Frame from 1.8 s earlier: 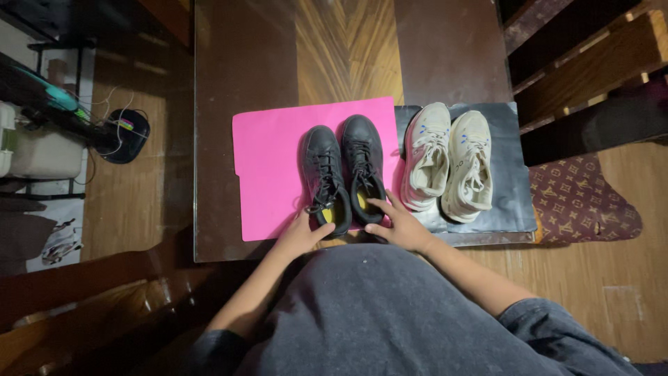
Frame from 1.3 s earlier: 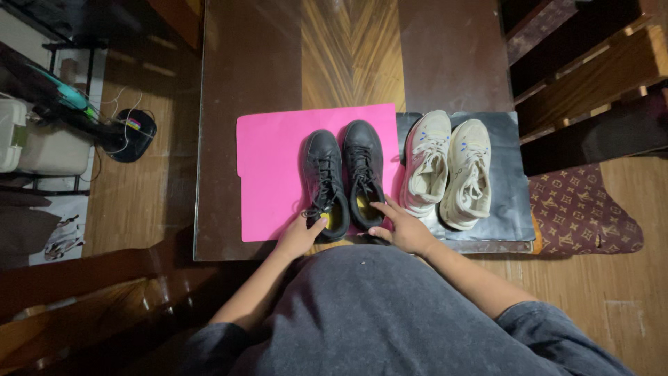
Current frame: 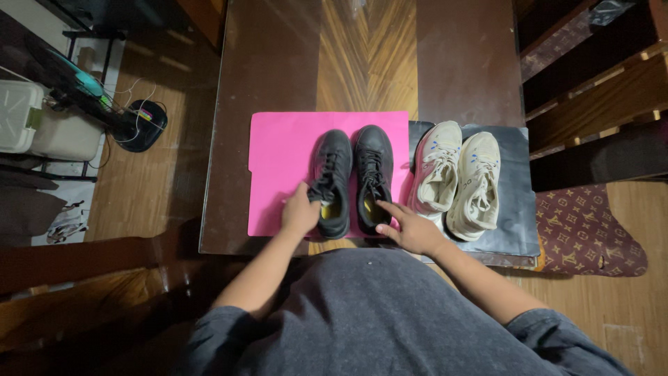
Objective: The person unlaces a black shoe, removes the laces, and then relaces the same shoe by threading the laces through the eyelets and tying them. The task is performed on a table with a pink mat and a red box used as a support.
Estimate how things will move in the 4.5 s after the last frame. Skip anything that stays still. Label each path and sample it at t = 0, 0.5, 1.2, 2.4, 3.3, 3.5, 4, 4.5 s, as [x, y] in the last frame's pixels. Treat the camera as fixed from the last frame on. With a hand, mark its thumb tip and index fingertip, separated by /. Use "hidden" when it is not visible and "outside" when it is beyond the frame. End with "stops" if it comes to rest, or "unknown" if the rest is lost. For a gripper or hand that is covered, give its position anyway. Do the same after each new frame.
black shoe: [332, 183] [294, 163] [298, 163] [299, 162] [292, 155] [292, 156] [299, 158] [300, 157]
black shoelace: [327, 180] [281, 157] [281, 143] [287, 124] [273, 122] [274, 122] [284, 137] [287, 142]
left hand: [318, 200]/[308, 189] [247, 152]/[266, 141] [290, 119]/[289, 118] [289, 135]/[291, 134] [280, 130]/[282, 132] [282, 133]/[284, 135] [281, 157]/[290, 143] [217, 111]/[212, 111]
right hand: [377, 229]/[379, 200] [345, 183]/[357, 145] [302, 185]/[314, 167] [295, 146]/[304, 143] [295, 134]/[294, 139] [296, 133]/[294, 137] [373, 125]/[372, 128] [390, 170]/[392, 171]

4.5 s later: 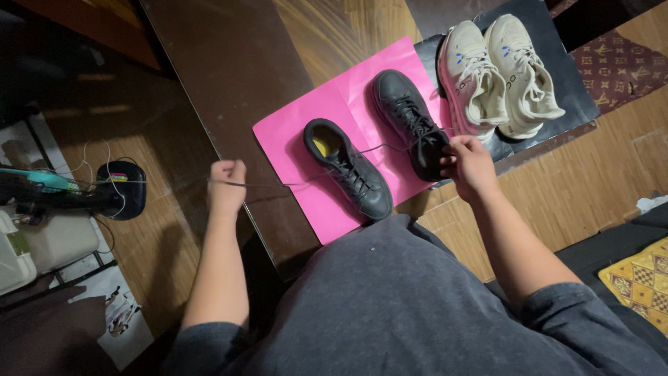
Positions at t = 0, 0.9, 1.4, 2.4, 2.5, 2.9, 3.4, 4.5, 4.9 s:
black shoe: [348, 169] [373, 156] [471, 146] [466, 132] [466, 132] [473, 131] [464, 133] [543, 126] [518, 110]
black shoelace: [349, 169] [379, 165] [481, 154] [486, 137] [483, 130] [498, 124] [476, 119] [557, 129] [496, 117]
left hand: [241, 165]/[233, 166] [373, 146]/[364, 136] [468, 134]/[467, 119] [470, 119]/[457, 109] [470, 117]/[457, 107] [472, 121]/[462, 115] [466, 127]/[469, 103] [543, 124]/[540, 113] [515, 116]/[512, 104]
right hand: [453, 143]/[454, 143] [392, 197]/[409, 155] [508, 173]/[508, 147] [507, 158]/[505, 124] [496, 152]/[494, 116] [498, 143]/[499, 114] [492, 125]/[492, 117] outside outside

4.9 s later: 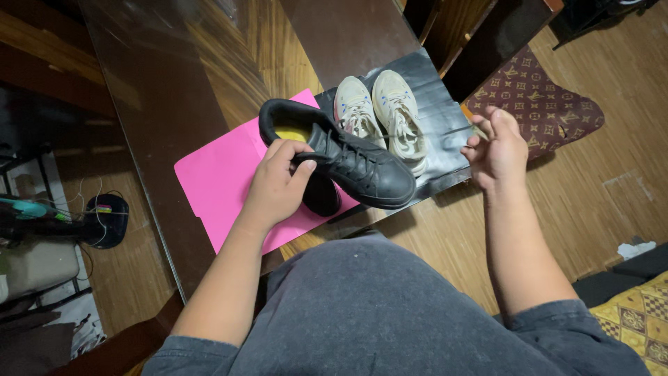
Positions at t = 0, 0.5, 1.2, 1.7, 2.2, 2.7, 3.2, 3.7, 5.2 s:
black shoe: [339, 155] [325, 158] [313, 166] [312, 176] [308, 172] [306, 172] [321, 175] [322, 174] [337, 170]
black shoelace: [355, 157] [342, 157] [326, 161] [332, 171] [319, 169] [318, 172] [342, 173] [339, 174] [332, 169]
left hand: [312, 163]/[310, 153] [304, 172]/[301, 160] [303, 185]/[300, 173] [298, 188]/[294, 177] [299, 192]/[297, 177] [301, 190]/[299, 174] [304, 189]/[302, 176] [306, 185]/[305, 171] [293, 161]/[302, 168]
right hand: [501, 112]/[494, 110] [383, 155]/[378, 143] [334, 166]/[339, 165] [483, 87]/[477, 104] [336, 168]/[322, 158] [328, 183]/[329, 174] [382, 185]/[394, 174] [381, 205]/[389, 196] [353, 192]/[350, 174]

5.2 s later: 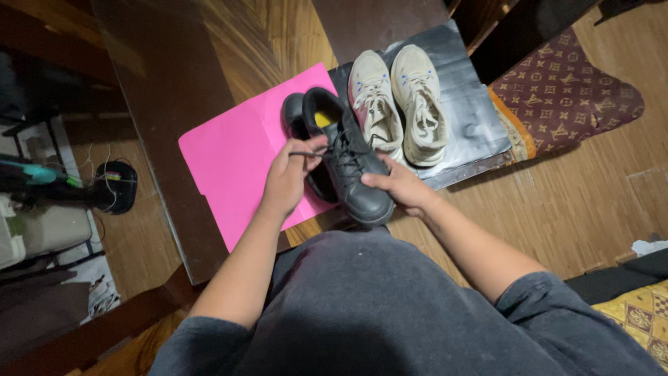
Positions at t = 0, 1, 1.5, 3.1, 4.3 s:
black shoe: [348, 157] [311, 152] [298, 136] [249, 191] [272, 123]
black shoe: [308, 146] [242, 174] [246, 157] [249, 164] [249, 164]
black shoelace: [342, 156] [317, 157] [310, 150] hidden [283, 131]
left hand: [303, 145]/[311, 152] [235, 202]/[218, 192] [245, 153]/[216, 128] [285, 58]/[243, 19] [266, 115]/[260, 110]
right hand: [363, 180]/[362, 160] [346, 160]/[344, 149] [332, 149]/[331, 133] unknown

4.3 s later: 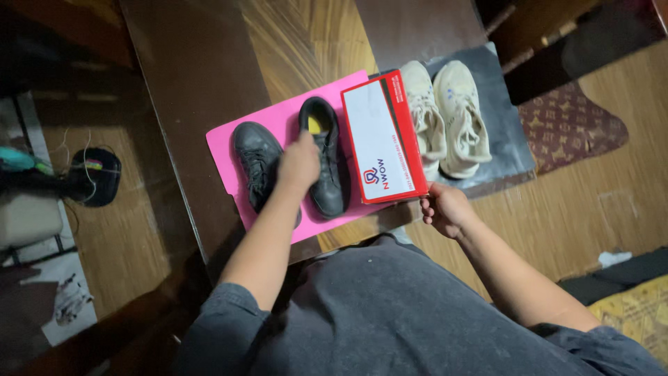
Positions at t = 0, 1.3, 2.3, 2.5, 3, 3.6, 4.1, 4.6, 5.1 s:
black shoe: [326, 157] [278, 140] [400, 175] [400, 175] [395, 176] [388, 175] stops
black shoelace: [327, 162] [272, 127] [399, 187] [398, 185] [414, 194] [386, 187] [383, 185] [385, 189] [382, 191]
red and white box: [384, 137] [371, 182] [426, 166] stops
left hand: [312, 145]/[306, 139] [233, 95]/[237, 89] [389, 192]/[376, 171] [388, 192]/[379, 177] [299, 199]/[301, 183] [383, 169]/[380, 159] [384, 176]/[380, 167] [379, 187]/[376, 183] [370, 195]/[364, 192]
right hand: [427, 187]/[422, 194] [416, 214]/[415, 216] [449, 196]/[450, 180] [421, 199]/[423, 173] [413, 197]/[421, 187] [395, 175]/[406, 174] [411, 155]/[415, 159] [438, 169]/[443, 172] [405, 177]/[407, 140]

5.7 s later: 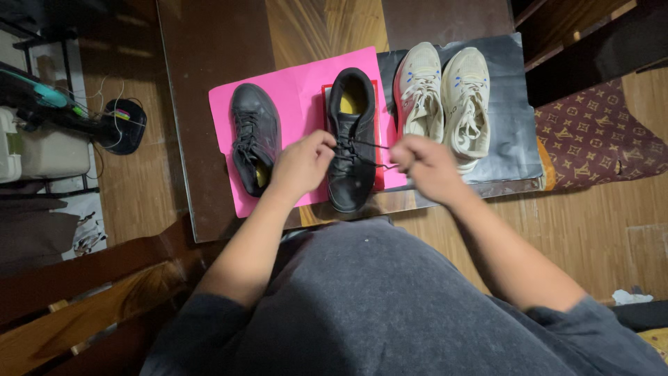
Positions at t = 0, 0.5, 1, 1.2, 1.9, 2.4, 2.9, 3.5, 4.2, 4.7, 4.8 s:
black shoe: [351, 140] [352, 139] [356, 141] [356, 147] [362, 148] [360, 149] [341, 138] [348, 123] [358, 129] stops
black shoelace: [350, 154] [353, 148] [353, 155] [354, 154] [355, 152] [357, 159] [337, 148] [348, 136] [356, 138] [353, 143] [351, 141]
left hand: [332, 151]/[335, 146] [335, 143]/[336, 136] [346, 146]/[351, 139] [349, 150]/[350, 144] [344, 159]/[346, 145] [345, 162]/[344, 148] [326, 139]/[327, 128] [338, 129]/[346, 116] [328, 113]/[328, 112] [339, 121]/[339, 124] [331, 112]/[330, 113]
right hand: [395, 153]/[395, 159] [456, 129]/[459, 108] [362, 170]/[361, 139] [346, 161]/[348, 144] [351, 164]/[353, 161] [351, 170]/[351, 157] [349, 167]/[357, 156] [358, 166]/[374, 150] [378, 152]/[400, 137] [361, 160]/[385, 152] [364, 159]/[393, 146]

